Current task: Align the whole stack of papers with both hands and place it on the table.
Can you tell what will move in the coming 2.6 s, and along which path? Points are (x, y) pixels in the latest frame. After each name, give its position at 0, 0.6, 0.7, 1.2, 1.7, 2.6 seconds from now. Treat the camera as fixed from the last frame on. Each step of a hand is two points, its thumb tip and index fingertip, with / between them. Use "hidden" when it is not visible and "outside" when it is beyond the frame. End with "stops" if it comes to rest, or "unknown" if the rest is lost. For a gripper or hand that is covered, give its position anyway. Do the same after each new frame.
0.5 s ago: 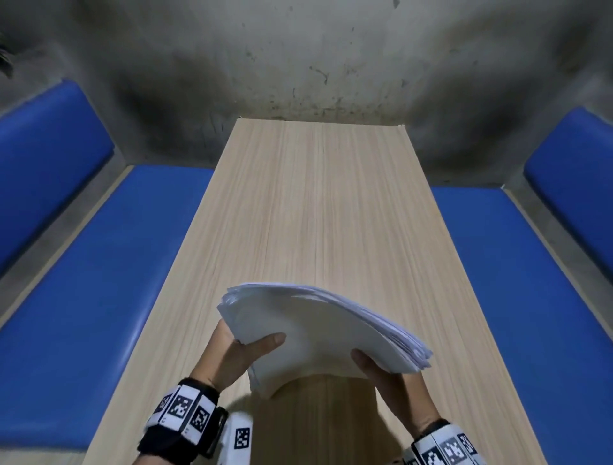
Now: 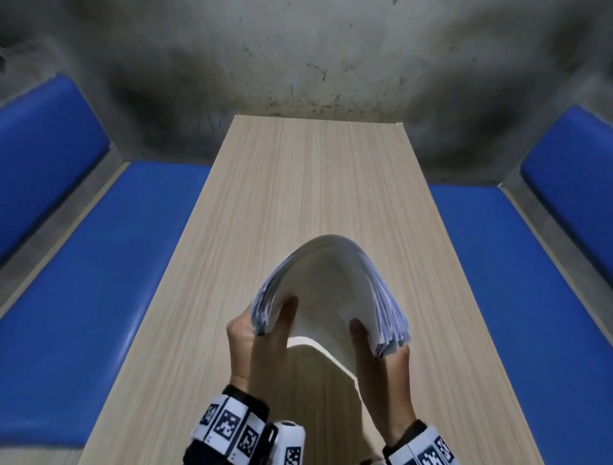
stack of white papers: (328, 295) (327, 309) (325, 318) (327, 314) (332, 323) (312, 318)
left hand: (297, 301)/(294, 305) (302, 315)/(289, 295) (299, 315)/(279, 293) (294, 324)/(285, 305) (284, 365)/(283, 351) (270, 361)/(269, 348)
right hand: (355, 328)/(347, 339) (351, 331)/(356, 325) (354, 332)/(367, 312) (356, 335)/(372, 316) (370, 317)/(372, 328) (354, 382)/(350, 383)

